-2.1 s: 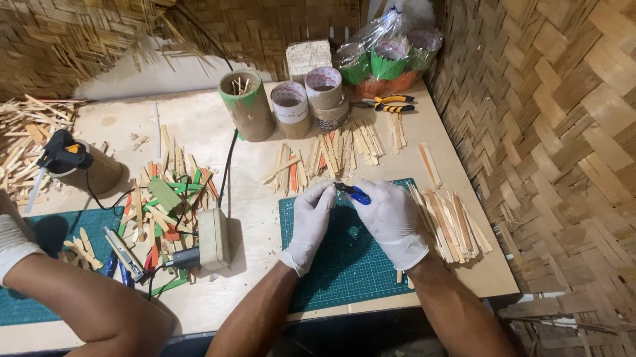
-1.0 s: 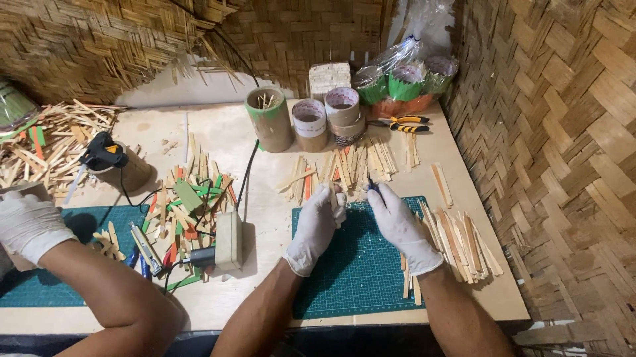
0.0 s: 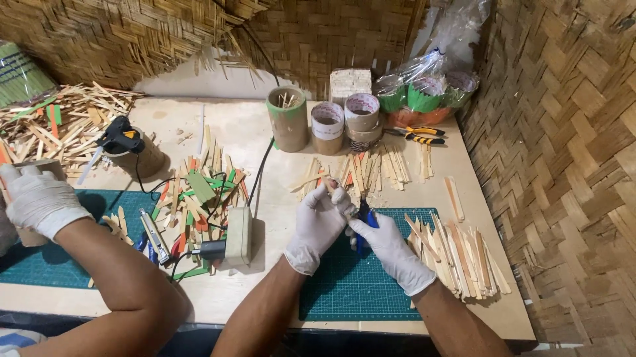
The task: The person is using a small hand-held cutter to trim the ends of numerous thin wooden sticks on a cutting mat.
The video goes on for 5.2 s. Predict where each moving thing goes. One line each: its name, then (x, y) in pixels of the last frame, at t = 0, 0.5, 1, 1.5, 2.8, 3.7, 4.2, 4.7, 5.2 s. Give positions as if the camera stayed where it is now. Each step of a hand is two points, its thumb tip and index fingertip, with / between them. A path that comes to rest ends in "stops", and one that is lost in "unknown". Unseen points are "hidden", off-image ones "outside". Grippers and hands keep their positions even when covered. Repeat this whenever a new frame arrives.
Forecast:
blue-handled cutter: (365, 215) (381, 208) (406, 195) (397, 198) (398, 197) (374, 215) stops
thin wooden stick: (331, 186) (345, 193) (372, 203) (370, 206) (368, 203) (360, 191) stops
left hand: (322, 182)/(331, 180) (323, 179)/(337, 177) (360, 208)/(358, 199) (361, 210)/(366, 212) (362, 210)/(365, 214) (353, 198)/(355, 177) (356, 199)/(363, 193) stops
right hand: (349, 219)/(352, 222) (364, 206)/(369, 214) (387, 197)/(391, 199) (379, 201)/(384, 204) (375, 198)/(377, 201) (367, 212)/(366, 199) (365, 214)/(367, 211) (364, 212)/(366, 215) (365, 213)/(367, 219)

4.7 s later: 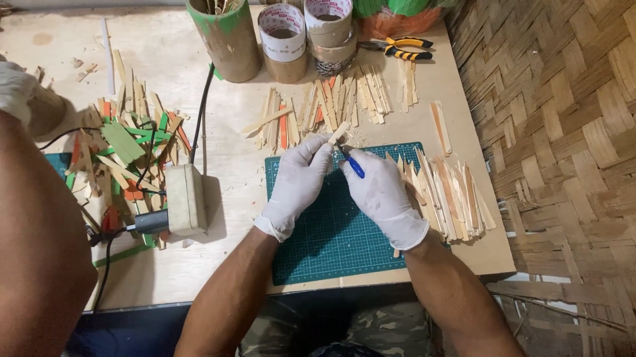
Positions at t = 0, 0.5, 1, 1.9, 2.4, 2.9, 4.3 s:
blue-handled cutter: (352, 164) (349, 162) (348, 164) (343, 161) (352, 161) (366, 158) (363, 163)
thin wooden stick: (336, 136) (335, 135) (334, 135) (333, 135) (331, 137) (339, 146) (342, 156)
left hand: (330, 146)/(339, 138) (331, 146)/(336, 140) (329, 147)/(339, 150) (326, 149)/(336, 145) (326, 147)/(332, 139) (332, 157)/(340, 157) (331, 164)/(338, 164)
right hand: (341, 160)/(343, 163) (342, 161)/(346, 168) (331, 172)/(343, 173) (341, 158)/(349, 171) (351, 166)/(351, 155) (358, 164)/(358, 156) (358, 169)/(367, 166)

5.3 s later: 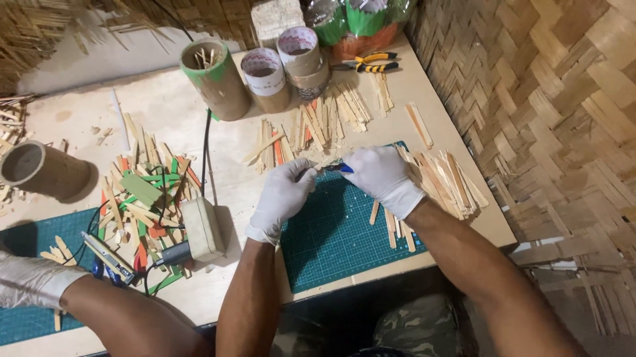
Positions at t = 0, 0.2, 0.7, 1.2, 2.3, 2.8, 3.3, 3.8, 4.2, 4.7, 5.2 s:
blue-handled cutter: (341, 168) (348, 163) (354, 162) (352, 169) (374, 136) (372, 138) (361, 148) (356, 155) (356, 158) (377, 132) (370, 148)
thin wooden stick: (324, 164) (322, 159) (333, 167) (332, 170) (337, 157) (337, 159) (337, 165) (334, 176) (334, 179) (339, 156) (332, 156)
left hand: (315, 174)/(320, 175) (312, 172)/(318, 168) (324, 175)/(329, 177) (326, 176)/(328, 177) (320, 168)/(324, 167) (324, 173)/(327, 170) (332, 177)/(334, 169) (328, 184)/(336, 180) (330, 188)/(335, 181) (323, 168)/(326, 162) (311, 168)/(315, 163)
right hand: (341, 172)/(352, 161) (345, 166)/(357, 157) (335, 169)/(332, 155) (345, 166)/(334, 163) (350, 144)/(359, 148) (349, 147)/(358, 151) (347, 156)/(352, 164) (347, 166)/(347, 166) (341, 169)/(346, 172) (357, 142)/(361, 145) (348, 154)/(353, 141)

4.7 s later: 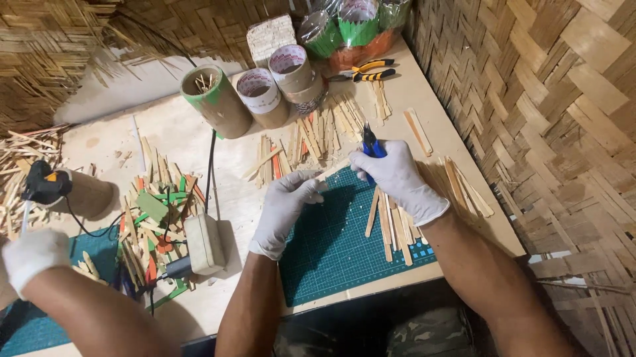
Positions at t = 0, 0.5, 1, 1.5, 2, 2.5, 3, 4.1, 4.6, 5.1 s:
blue-handled cutter: (371, 145) (364, 161) (369, 162) (371, 162) (371, 165) (369, 167) (344, 167) (320, 180) stops
thin wooden stick: (334, 170) (327, 170) (329, 170) (327, 168) (329, 169) (331, 172) (309, 147) stops
left hand: (318, 183)/(322, 176) (307, 183)/(311, 178) (309, 179)/(311, 168) (312, 182)/(310, 175) (310, 183)/(310, 172) (316, 186)/(315, 182) (300, 171)/(300, 171) (297, 169)/(298, 171) (300, 170)/(299, 172) (304, 172)/(303, 174)
right hand: (351, 156)/(356, 158) (342, 168)/(347, 155) (346, 165)/(348, 156) (348, 162)/(349, 157) (348, 163)/(347, 159) (349, 163)/(347, 160) (325, 179)/(332, 187) (315, 180)/(322, 185) (320, 183)/(323, 184) (317, 181)/(325, 192)

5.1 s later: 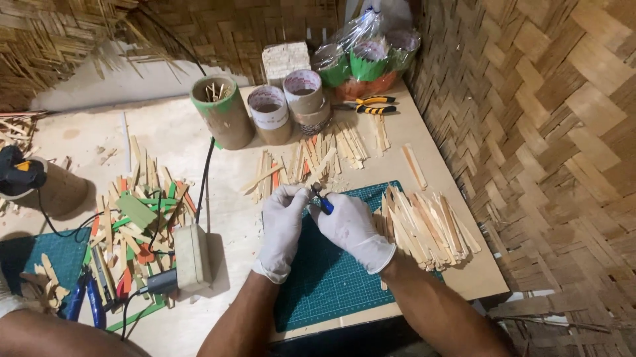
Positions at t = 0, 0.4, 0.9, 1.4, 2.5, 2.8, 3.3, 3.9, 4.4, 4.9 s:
blue-handled cutter: (323, 201) (321, 199) (321, 201) (322, 199) (337, 206) (337, 206) (336, 206) (335, 204) stops
thin wooden stick: (320, 169) (318, 167) (317, 168) (317, 167) (331, 190) stops
left hand: (310, 194)/(309, 195) (307, 192)/(307, 194) (307, 193)/(309, 194) (306, 192)/(307, 192) (313, 204)/(307, 205) (315, 207)/(308, 207) (317, 208)/(314, 208) (311, 207)/(308, 207) (310, 208)/(311, 209) (314, 208)/(315, 207)
right hand: (320, 204)/(326, 214) (322, 202)/(324, 213) (324, 203)/(323, 215) (322, 204)/(325, 215) (341, 209)/(345, 214) (340, 208)/(344, 213) (340, 208)/(346, 216) (327, 210)/(347, 212) (332, 206)/(346, 200) (337, 203)/(349, 203)

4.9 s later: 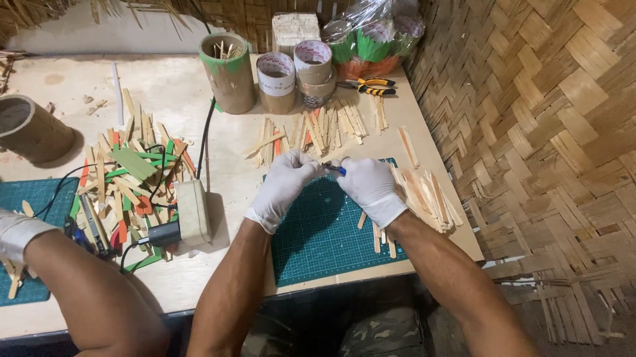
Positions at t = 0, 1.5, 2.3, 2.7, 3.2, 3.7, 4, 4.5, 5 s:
blue-handled cutter: (336, 170) (360, 149) (362, 147) (373, 141) (378, 140) (379, 141) (380, 142) (379, 144) (351, 165)
thin wooden stick: (334, 155) (314, 148) (336, 163) (341, 159) (343, 156) (343, 156) (344, 156) (341, 156) (330, 144)
left hand: (321, 169)/(321, 170) (325, 161)/(322, 148) (334, 178)/(338, 187) (338, 174)/(335, 155) (333, 169)/(336, 165) (335, 165)/(332, 162) (333, 168)/(330, 170) (332, 166)/(329, 171) (321, 158)/(319, 164)
right hand: (338, 172)/(348, 172) (339, 145)/(342, 150) (335, 156)/(339, 153) (347, 145)/(350, 151) (350, 143)/(352, 148) (352, 141)/(355, 145) (353, 144)/(356, 147) (350, 146)/(354, 149) (330, 164)/(331, 176)

